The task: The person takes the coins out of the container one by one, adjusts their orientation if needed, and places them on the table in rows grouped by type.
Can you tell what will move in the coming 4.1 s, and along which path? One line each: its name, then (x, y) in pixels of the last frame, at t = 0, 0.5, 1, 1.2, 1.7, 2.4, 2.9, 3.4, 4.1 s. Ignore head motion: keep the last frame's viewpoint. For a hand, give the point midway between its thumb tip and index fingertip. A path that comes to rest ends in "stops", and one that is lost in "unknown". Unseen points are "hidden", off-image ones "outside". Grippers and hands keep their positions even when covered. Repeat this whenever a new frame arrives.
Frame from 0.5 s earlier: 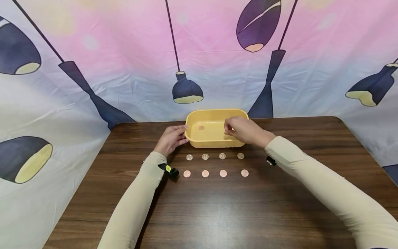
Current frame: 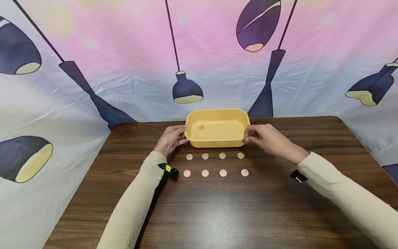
gold coin: (246, 141) (259, 153) stops
right hand: (241, 140) (256, 151) (257, 153) (257, 153) (258, 153) (250, 140) (237, 128) (211, 124) (196, 128)

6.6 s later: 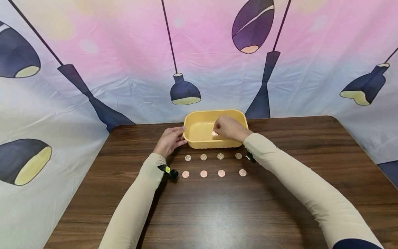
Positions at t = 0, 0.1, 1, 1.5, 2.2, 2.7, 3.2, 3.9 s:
copper coin: (215, 133) (217, 133) (240, 129) (251, 139) (263, 167) (262, 170) stops
right hand: (210, 132) (213, 132) (235, 128) (248, 137) (261, 165) (260, 170) (260, 169) (259, 163)

